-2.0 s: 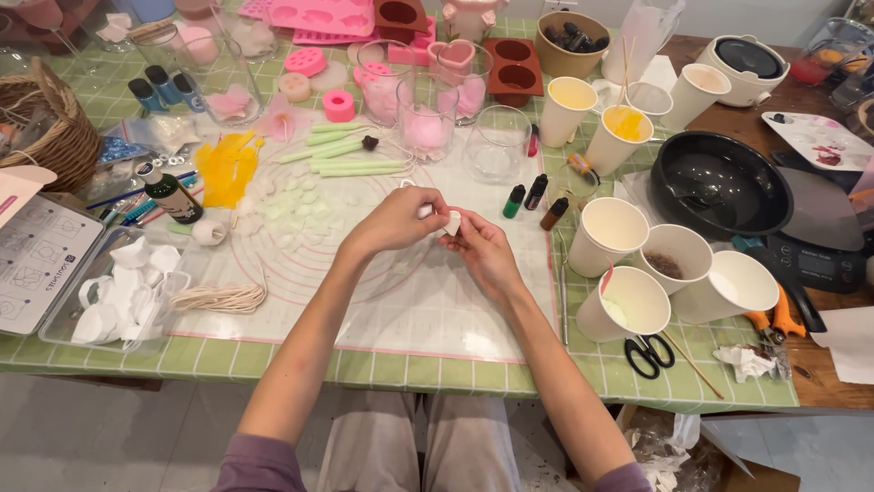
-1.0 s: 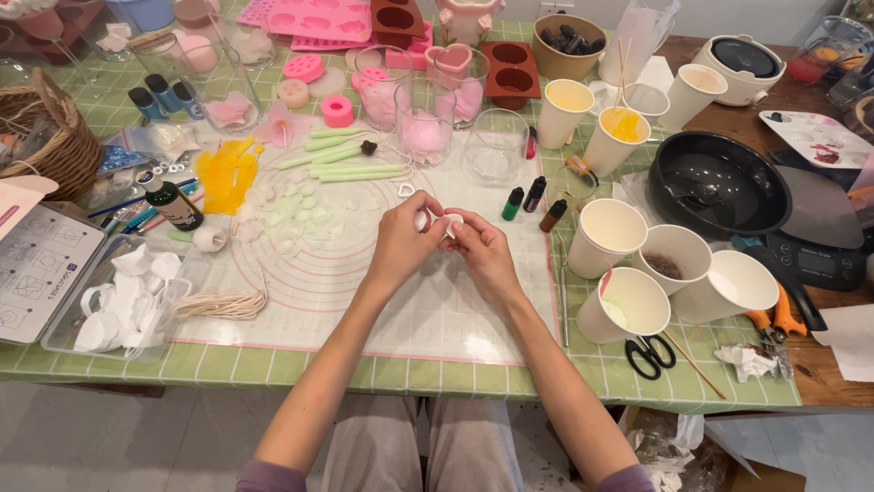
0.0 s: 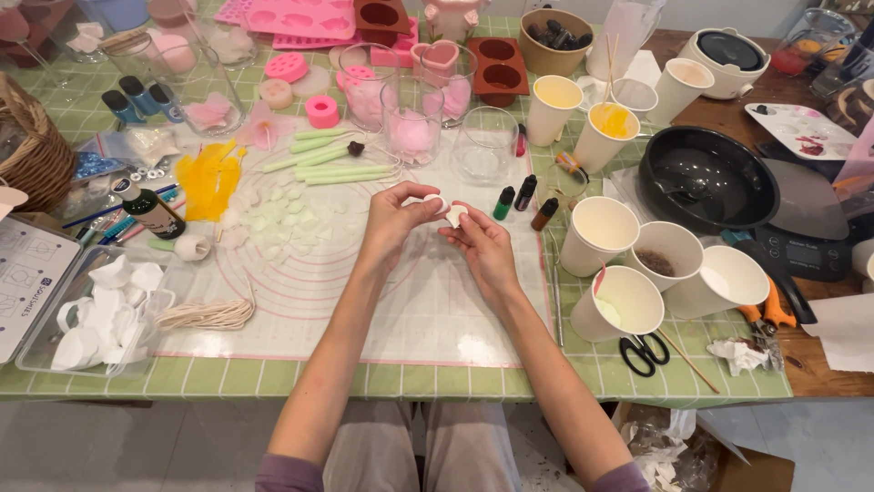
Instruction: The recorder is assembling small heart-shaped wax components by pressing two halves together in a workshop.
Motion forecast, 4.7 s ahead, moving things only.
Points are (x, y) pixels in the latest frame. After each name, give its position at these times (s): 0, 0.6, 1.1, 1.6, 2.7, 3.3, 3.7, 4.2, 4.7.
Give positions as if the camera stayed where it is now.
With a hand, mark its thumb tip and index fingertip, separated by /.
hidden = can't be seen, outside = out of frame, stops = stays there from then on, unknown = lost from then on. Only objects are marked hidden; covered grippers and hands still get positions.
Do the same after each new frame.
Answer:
white heart-shaped mold half (domed insert): (433, 201) (452, 204) (458, 213) (467, 210) (468, 205) (471, 202) (470, 199) (443, 189) (459, 207)
white heart-shaped mold half (hollow base): (455, 215) (456, 215) (462, 220) (471, 214) (470, 212) (473, 211) (471, 207) (443, 198) (459, 213)
left hand: (436, 202)/(436, 192) (450, 202)/(448, 195) (459, 208)/(456, 209) (467, 212)/(455, 187) (485, 212)/(481, 185) (482, 226)/(480, 183) (471, 212)/(470, 190) (448, 199)/(448, 185) (463, 216)/(466, 207)
right hand: (465, 216)/(452, 203) (474, 210)/(456, 200) (487, 207)/(456, 203) (477, 214)/(464, 199) (480, 209)/(465, 197) (484, 216)/(480, 188) (487, 217)/(472, 199) (490, 210)/(492, 178) (472, 211)/(457, 195)

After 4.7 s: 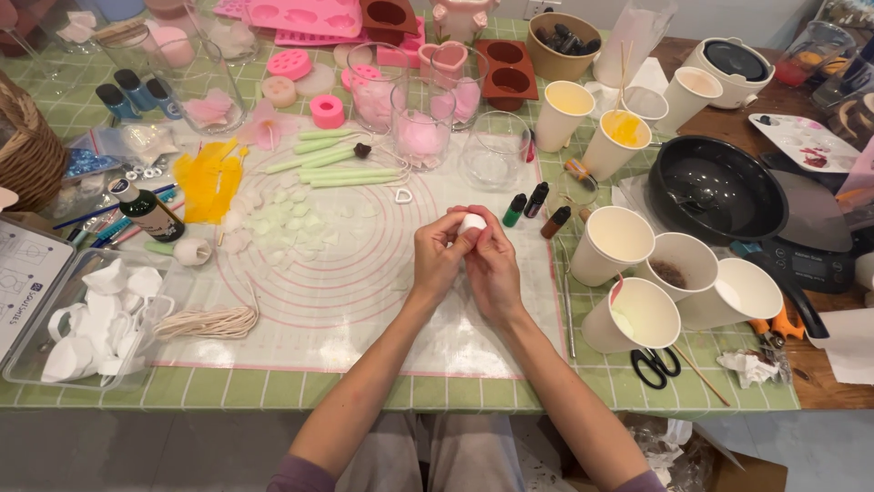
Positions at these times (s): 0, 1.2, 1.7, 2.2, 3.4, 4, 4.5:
white heart-shaped mold half (domed insert): (472, 220) (477, 215) (465, 217) (460, 221) (462, 211) (439, 198) (437, 229)
left hand: (477, 230)/(479, 220) (478, 227)/(487, 213) (470, 227)/(474, 220) (464, 227)/(472, 223) (475, 220)/(456, 225) (424, 192)/(442, 188) (477, 232)/(469, 225)
right hand: (487, 226)/(469, 207) (494, 220)/(479, 193) (466, 231)/(456, 203) (468, 227)/(456, 209) (475, 220)/(469, 204) (490, 218)/(476, 205) (490, 220)/(480, 209)

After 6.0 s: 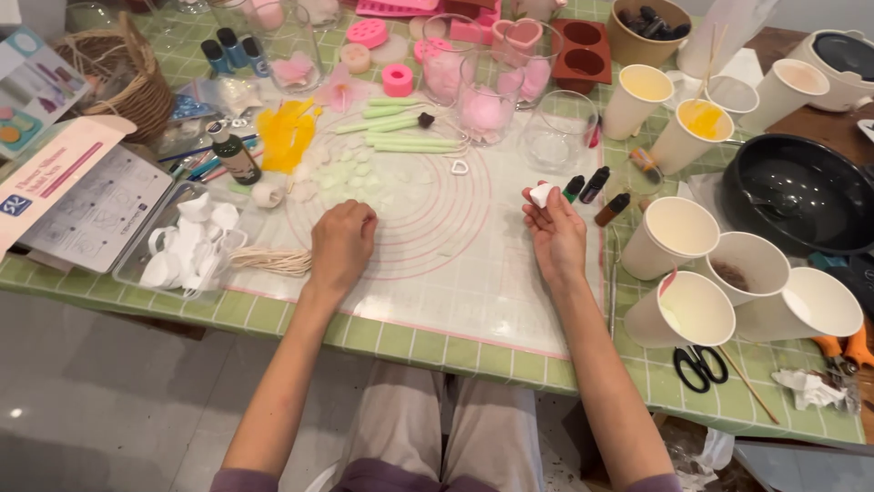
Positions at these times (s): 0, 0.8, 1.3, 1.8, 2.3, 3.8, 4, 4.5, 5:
white heart-shaped mold half (domed insert): hidden hidden hidden hidden hidden hidden (449, 216) (486, 190) (494, 189)
white heart-shaped mold half (hollow base): (541, 194) (539, 196) (537, 196) (532, 195) (535, 195) (535, 195) (534, 194) (515, 197) (515, 197)
left hand: (371, 221)/(369, 220) (372, 223)/(365, 218) (414, 211)/(418, 204) (443, 239)/(457, 211) (438, 226)/(447, 202) (443, 219)/(448, 203) (448, 224)/(452, 206) (510, 194)/(496, 170) (510, 191)/(505, 169)
right hand: (558, 192)/(541, 184) (556, 192)/(539, 186) (554, 192)/(536, 186) (551, 192)/(530, 187) (554, 191)/(530, 188) (553, 192)/(530, 185) (548, 195)/(532, 180) (530, 197)/(514, 182) (525, 199)/(512, 183)

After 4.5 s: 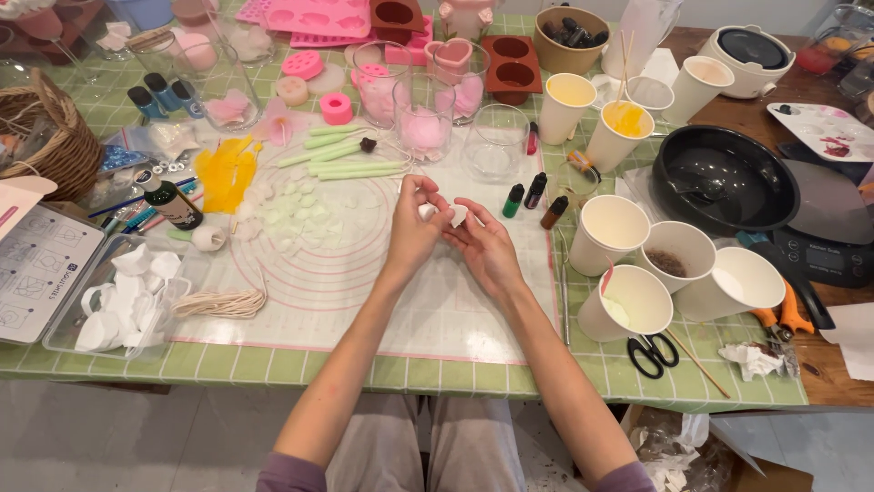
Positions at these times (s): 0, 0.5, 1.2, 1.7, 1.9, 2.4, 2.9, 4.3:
white heart-shaped mold half (domed insert): (427, 210) (433, 210) (424, 201) (438, 203) (446, 210) (453, 219) (463, 220) (474, 194)
white heart-shaped mold half (hollow base): (457, 215) (457, 214) (466, 211) (467, 211) (463, 214) (462, 221) (465, 226) (478, 203)
left hand: (452, 212)/(434, 190) (449, 210)/(440, 189) (424, 190)/(423, 176) (429, 193)/(442, 186) (443, 204)/(450, 184) (463, 210)/(460, 205) (469, 211)/(473, 205) (487, 210)/(484, 171)
right hand: (471, 212)/(455, 200) (466, 215)/(454, 201) (478, 212)/(463, 201) (486, 209)/(464, 199) (480, 211)/(460, 201) (476, 214)/(455, 205) (478, 214)/(460, 206) (484, 209)/(478, 183)

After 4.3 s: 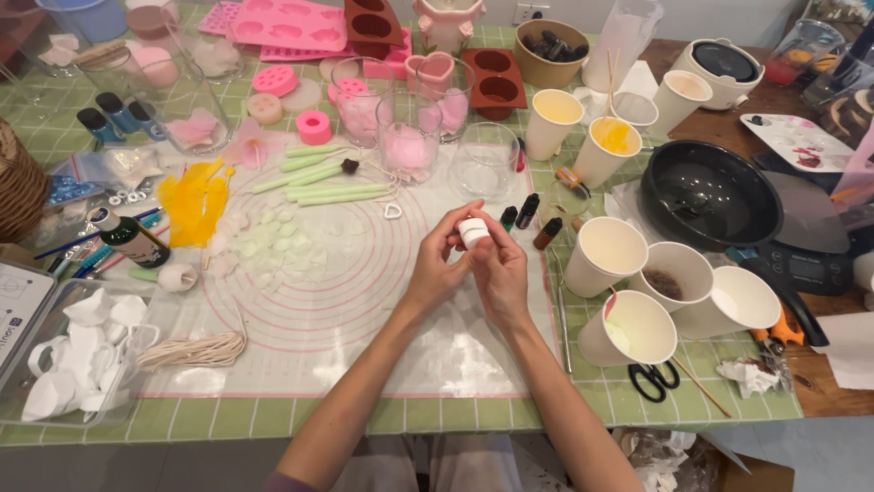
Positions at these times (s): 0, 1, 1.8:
white heart-shaped mold half (domed insert): (471, 228) (458, 238) (460, 242)
white heart-shaped mold half (hollow base): (475, 238) (459, 245) (462, 249)
left hand: (487, 246)/(480, 203) (464, 243)/(470, 234) (470, 243)/(474, 235)
right hand: (482, 243)/(473, 214) (476, 245)/(457, 225) (476, 242)/(461, 223)

